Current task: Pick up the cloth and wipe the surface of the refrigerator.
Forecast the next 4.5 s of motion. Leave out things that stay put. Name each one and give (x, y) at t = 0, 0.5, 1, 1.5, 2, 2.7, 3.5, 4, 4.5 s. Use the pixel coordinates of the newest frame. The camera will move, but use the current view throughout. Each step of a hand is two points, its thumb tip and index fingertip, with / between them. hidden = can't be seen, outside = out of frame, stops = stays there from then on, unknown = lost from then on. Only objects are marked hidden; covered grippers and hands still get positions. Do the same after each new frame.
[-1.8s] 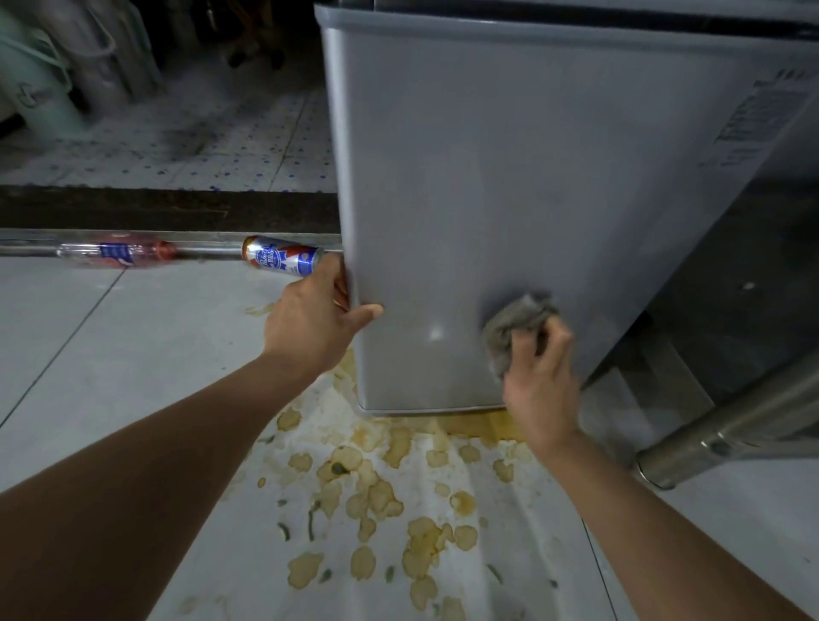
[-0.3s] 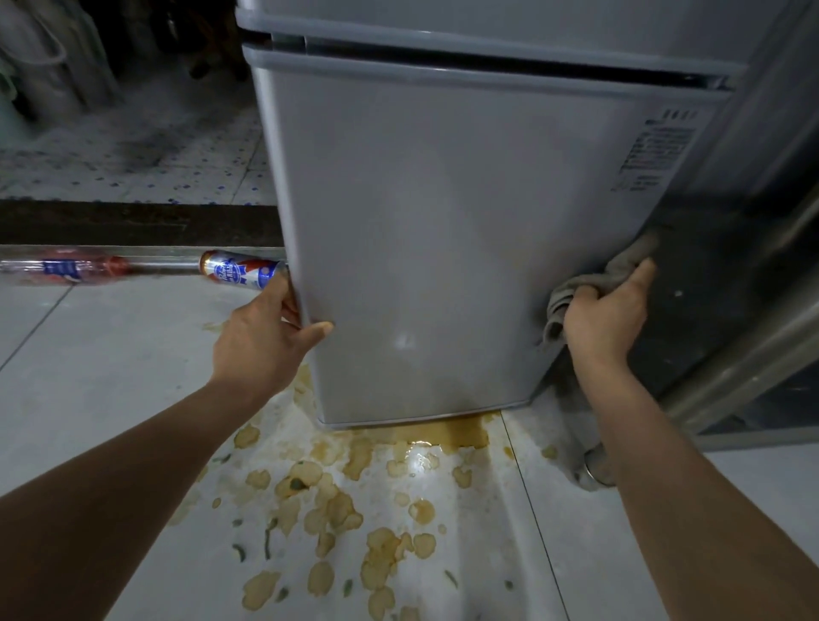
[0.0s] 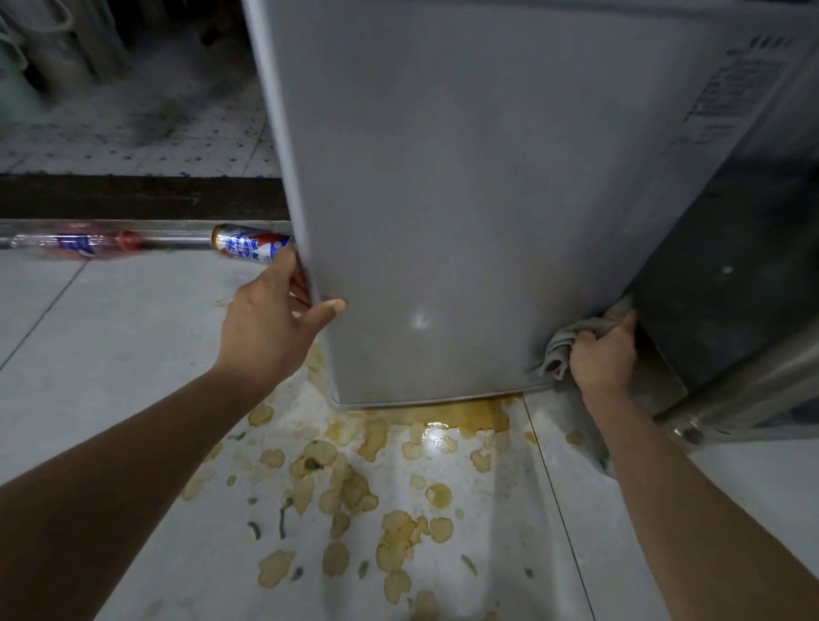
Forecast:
gray cloth: (578, 337) (531, 371) (496, 385) (414, 395) (397, 367) (349, 390) (337, 312) (362, 395) (361, 406)
left hand: (346, 296)/(315, 267) (347, 298)/(317, 262) (348, 296)/(314, 267) (346, 299)/(311, 274) (346, 299)/(310, 270) (291, 305)/(301, 287) (249, 334)/(257, 313) (273, 356)/(284, 338) (320, 358)/(318, 331)
right hand: (588, 336)/(633, 304) (540, 368)/(573, 362) (487, 382)/(532, 386) (413, 403)/(453, 389) (399, 373)/(443, 361) (341, 392)/(392, 387) (345, 344)/(314, 320) (349, 429)/(347, 413) (372, 459)/(357, 433)

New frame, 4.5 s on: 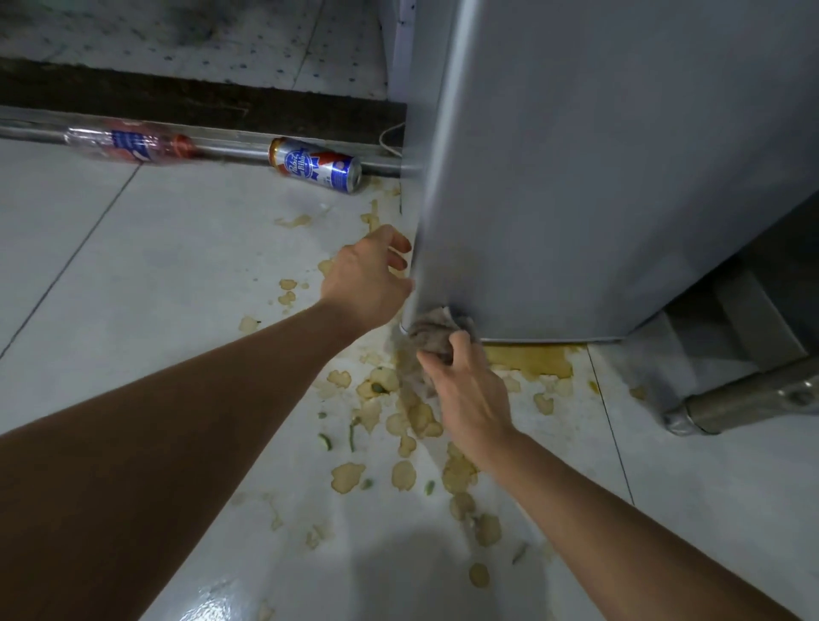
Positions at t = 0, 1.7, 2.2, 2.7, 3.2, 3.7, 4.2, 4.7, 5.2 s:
gray cloth: (438, 335) (446, 343) (520, 345) (590, 347) (604, 350) (623, 349) (674, 300) (817, 200) outside
left hand: (411, 279)/(410, 251) (434, 265)/(413, 243) (435, 265)/(417, 239) (430, 266)/(417, 242) (428, 267)/(418, 247) (429, 264)/(418, 243) (429, 265)/(412, 245) (463, 179)/(426, 172) (512, 77)/(449, 26)
right hand: (446, 388)/(431, 361) (473, 350)/(486, 336) unknown

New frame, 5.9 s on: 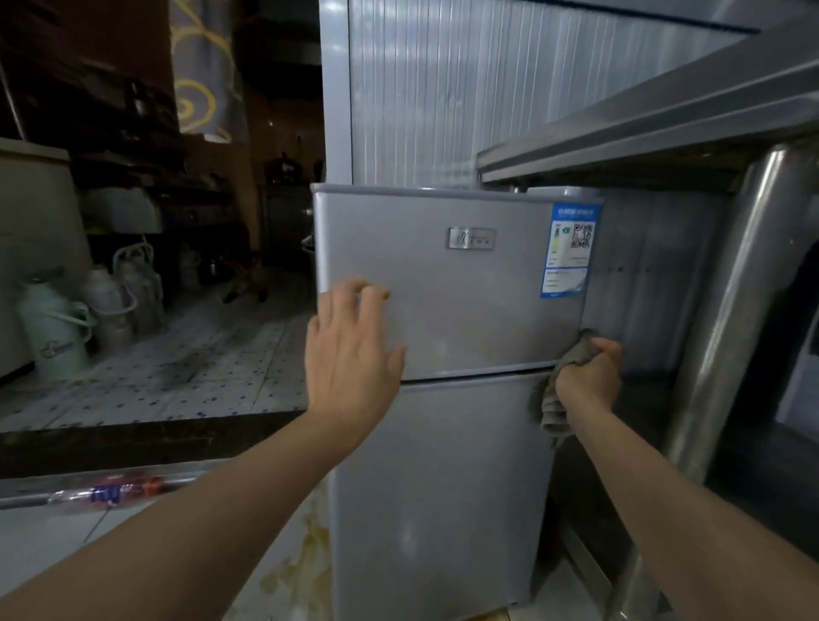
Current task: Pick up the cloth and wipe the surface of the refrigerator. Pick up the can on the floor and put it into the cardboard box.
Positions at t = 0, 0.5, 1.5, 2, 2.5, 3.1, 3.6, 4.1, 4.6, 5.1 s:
gray cloth: (562, 383) (574, 317) (517, 203) (491, 120) (441, 165) (446, 164) (446, 164) hidden hidden hidden
left hand: (401, 344)/(382, 291) (448, 256)/(475, 175) (403, 222)/(390, 142) (354, 98)/(336, 38) (326, 22)/(323, 12) outside unknown
right hand: (582, 356)/(590, 348) (595, 276)/(605, 274) (521, 151)/(560, 105) (487, 38)/outside (413, 96)/(437, 113) unknown

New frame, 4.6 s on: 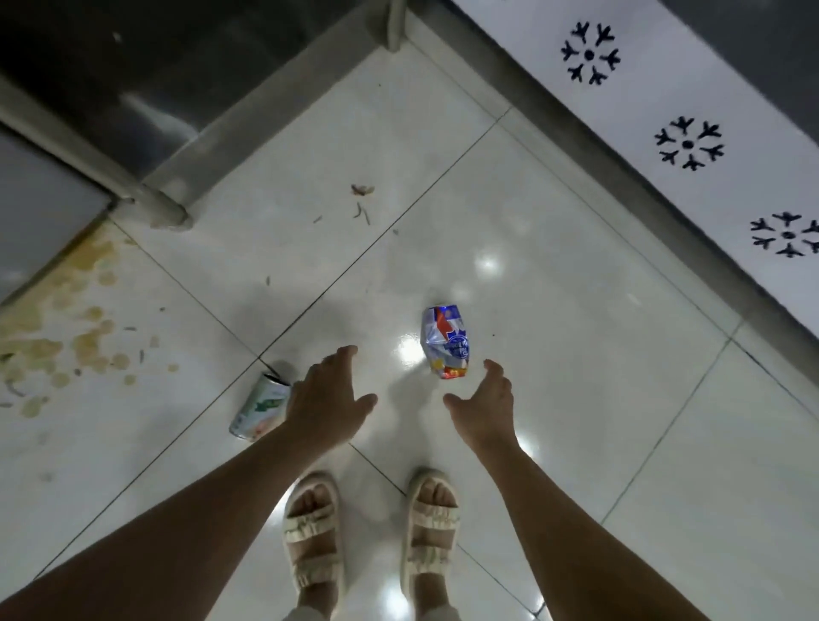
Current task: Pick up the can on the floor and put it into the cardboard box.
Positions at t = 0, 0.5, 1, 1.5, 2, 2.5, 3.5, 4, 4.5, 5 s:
crushed blue beer can: (445, 341) (443, 334) (405, 338) (325, 363) (349, 355) (357, 307) hidden hidden hidden hidden
green and white can: (260, 407) (260, 407) (260, 407) (266, 400) (274, 395) (178, 366) hidden hidden hidden hidden
left hand: (375, 393)/(353, 344) (370, 381)/(356, 348) (304, 409)/(283, 382) (274, 420)/(240, 396) (282, 415)/(249, 401) (190, 419)/(95, 398) unknown
right hand: (447, 398)/(483, 363) (421, 360)/(477, 335) (393, 373)/(428, 350) (316, 401)/(351, 366) (339, 394)/(376, 357) (346, 412)/(418, 312) unknown

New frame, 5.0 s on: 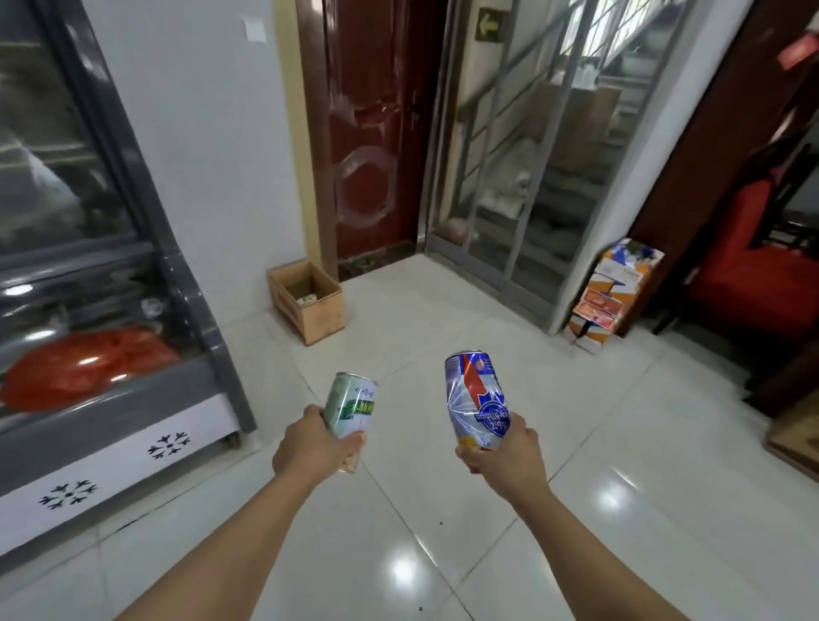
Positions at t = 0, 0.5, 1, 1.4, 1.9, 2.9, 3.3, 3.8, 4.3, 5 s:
crushed blue beer can: (476, 401) (501, 277) (491, 219) (470, 191) (435, 164) (344, 164) (327, 182) (307, 216) (299, 275) (299, 311)
green and white can: (348, 411) (424, 280) (440, 219) (428, 188) (410, 170) (347, 171) (344, 188) (320, 226) (311, 280) (312, 316)
left hand: (366, 432)/(331, 421) (435, 292)/(410, 289) (452, 225)/(432, 225) (439, 191)/(420, 193) (420, 169)/(406, 177) (354, 171)/(348, 178) (349, 186)/(349, 195) (323, 221)/(325, 233) (314, 274)/(315, 285) (312, 310)/(317, 322)
right hand: (458, 450)/(496, 421) (494, 299)/(517, 287) (488, 234)/(501, 227) (469, 200)/(481, 194) (443, 172)/(444, 168) (361, 167)/(349, 163) (343, 181)/(330, 179) (323, 213)/(311, 212) (313, 270)/(301, 271) (311, 307)/(299, 304)

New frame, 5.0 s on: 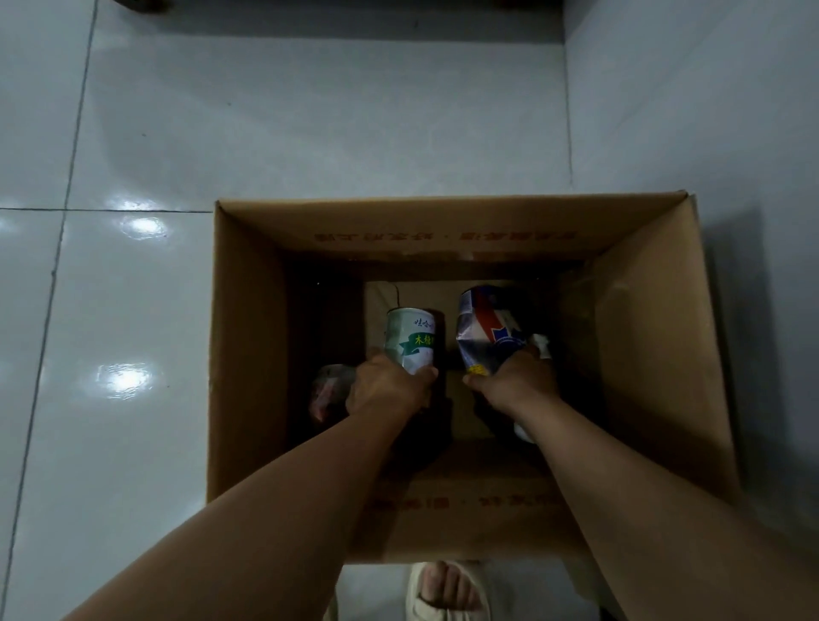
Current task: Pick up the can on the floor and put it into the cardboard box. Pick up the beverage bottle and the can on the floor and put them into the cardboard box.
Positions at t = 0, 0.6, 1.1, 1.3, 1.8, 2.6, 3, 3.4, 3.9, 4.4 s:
crushed blue beer can: (490, 333) (486, 361) (486, 361) (486, 361) (486, 361) hidden hidden hidden hidden hidden
green and white can: (411, 347) (425, 367) (425, 367) (425, 367) (425, 367) hidden hidden hidden hidden hidden
left hand: (431, 363)/(380, 356) (386, 408)/(327, 349) unknown
right hand: (462, 370)/(525, 347) (487, 426)/(575, 352) unknown

